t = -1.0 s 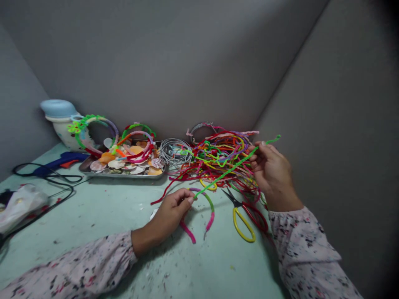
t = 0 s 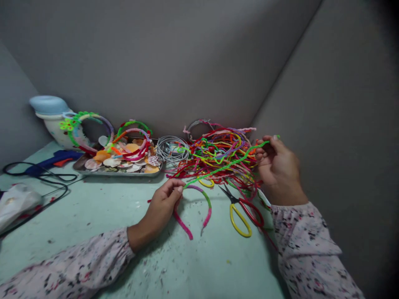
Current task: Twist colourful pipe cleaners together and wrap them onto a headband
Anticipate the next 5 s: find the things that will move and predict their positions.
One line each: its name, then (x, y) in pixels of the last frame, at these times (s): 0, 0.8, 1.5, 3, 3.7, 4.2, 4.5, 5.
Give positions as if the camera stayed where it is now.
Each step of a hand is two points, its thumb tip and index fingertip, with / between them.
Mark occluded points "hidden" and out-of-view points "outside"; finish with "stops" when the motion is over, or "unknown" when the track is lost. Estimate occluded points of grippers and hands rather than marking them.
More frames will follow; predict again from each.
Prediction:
green pipe cleaner: (229, 165) (221, 132) stops
pink pipe cleaner: hidden hidden hidden (212, 140) (221, 154) (207, 197) (204, 206) (202, 208)
left hand: (184, 186)/(185, 185) (188, 191)/(187, 187) (188, 192)/(188, 188) (199, 160)/(198, 157) (197, 165)/(202, 156) (208, 206)/(204, 210) (201, 211)/(197, 219) (200, 211)/(196, 223)
right hand: (272, 136)/(267, 139) (244, 125)/(246, 129) (200, 159)/(196, 157) (212, 140)/(216, 140) (229, 150)/(232, 151) (217, 188)/(217, 185) (214, 196)/(214, 195) (212, 199)/(210, 199)

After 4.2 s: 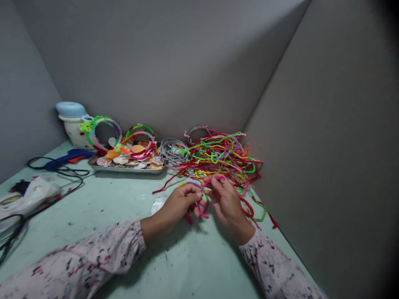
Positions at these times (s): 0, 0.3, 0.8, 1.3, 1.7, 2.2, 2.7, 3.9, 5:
pink pipe cleaner: (204, 186) (202, 194) (200, 197) (199, 203) (199, 202) (197, 199) (198, 195) (188, 182) (189, 184)
yellow-handled scissors: (240, 202) (240, 202) (240, 202) (240, 202) (240, 202) (240, 202) (240, 202) (237, 192) (207, 197)
left hand: (205, 193)/(202, 197) (199, 198)/(196, 206) (198, 198)/(195, 209) (199, 199)/(198, 210) (200, 201)/(200, 209) (195, 199)/(194, 204) (198, 201)/(196, 202) (194, 189)/(192, 190) (198, 195)/(197, 192)
right hand: (212, 178)/(212, 177) (210, 186)/(210, 187) (209, 189)/(207, 190) (204, 192)/(201, 201) (204, 192)/(201, 197) (205, 191)/(202, 197) (205, 188)/(202, 193) (236, 195)/(228, 181) (212, 207)/(202, 189)

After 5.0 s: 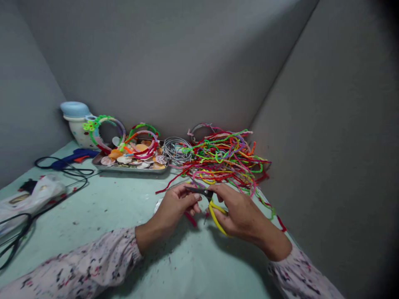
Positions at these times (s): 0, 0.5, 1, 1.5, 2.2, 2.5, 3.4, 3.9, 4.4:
pink pipe cleaner: (193, 184) (192, 185) (193, 184) (192, 184) (196, 189) (193, 196) (187, 198) stops
left hand: (202, 196)/(201, 194) (201, 196)/(199, 193) (200, 195)/(199, 192) (199, 194)/(198, 192) (201, 195)/(197, 194) (194, 192)/(195, 189) (195, 190)/(194, 194) (193, 185)/(192, 187) (194, 191)/(194, 191)

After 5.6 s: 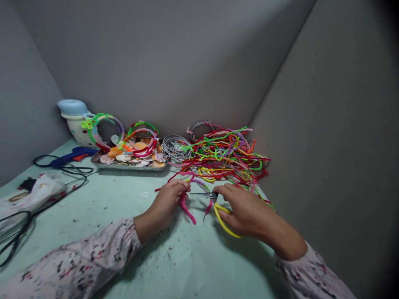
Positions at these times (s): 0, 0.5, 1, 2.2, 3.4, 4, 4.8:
pink pipe cleaner: (185, 192) (184, 198) stops
left hand: (189, 187)/(190, 187) (194, 191)/(193, 195) (194, 191)/(193, 193) (194, 191)/(192, 195) (193, 189)/(191, 194) (195, 190)/(194, 194) (193, 191)/(187, 195)
right hand: (220, 209)/(213, 193) (215, 204)/(206, 187) (216, 204)/(208, 186) (217, 206)/(209, 189) (215, 205)/(208, 194) (216, 206)/(208, 189) (218, 205)/(209, 190)

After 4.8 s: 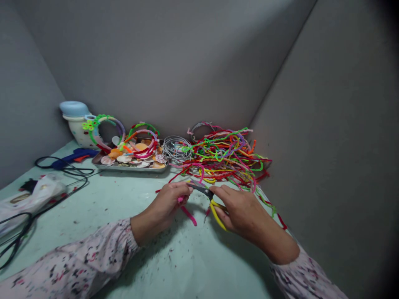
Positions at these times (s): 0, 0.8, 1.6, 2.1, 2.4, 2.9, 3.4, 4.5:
pink pipe cleaner: (181, 199) (182, 200) (183, 202) (183, 204) (183, 203) (183, 204) (184, 206) (195, 185)
left hand: (193, 192)/(187, 196) (194, 192)/(187, 198) (194, 192)/(190, 198) (196, 193)/(195, 197) (196, 193)/(196, 197) (196, 193)/(197, 196) (197, 194)/(198, 198) (198, 186)/(199, 186)

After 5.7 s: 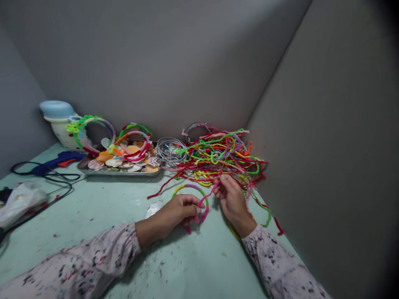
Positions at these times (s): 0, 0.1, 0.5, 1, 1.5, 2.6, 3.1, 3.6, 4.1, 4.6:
pink pipe cleaner: (209, 194) (208, 194) (211, 193) (218, 198) (219, 204) (244, 233) (218, 234) (212, 231) (212, 232) (221, 225)
multicoloured wrapped headband: (191, 186) (191, 186) (191, 186) (191, 186) (191, 186) (196, 181) (211, 179) (211, 178) (211, 180) (214, 184)
left hand: (204, 211)/(203, 209) (204, 211)/(202, 210) (205, 207)/(201, 209) (211, 217)/(207, 220) (217, 229)/(216, 222) (194, 200)/(192, 204) (199, 192)/(198, 197) (202, 197)/(198, 192) (198, 197)/(198, 190) (195, 195)/(198, 191)
right hand: (221, 175)/(219, 179) (223, 175)/(222, 179) (227, 173)/(227, 176) (233, 171)/(235, 175) (232, 170)/(234, 176) (214, 192)/(214, 194) (203, 193)/(202, 194) (201, 194)/(198, 194) (201, 195)/(198, 196) (198, 195)/(198, 199)

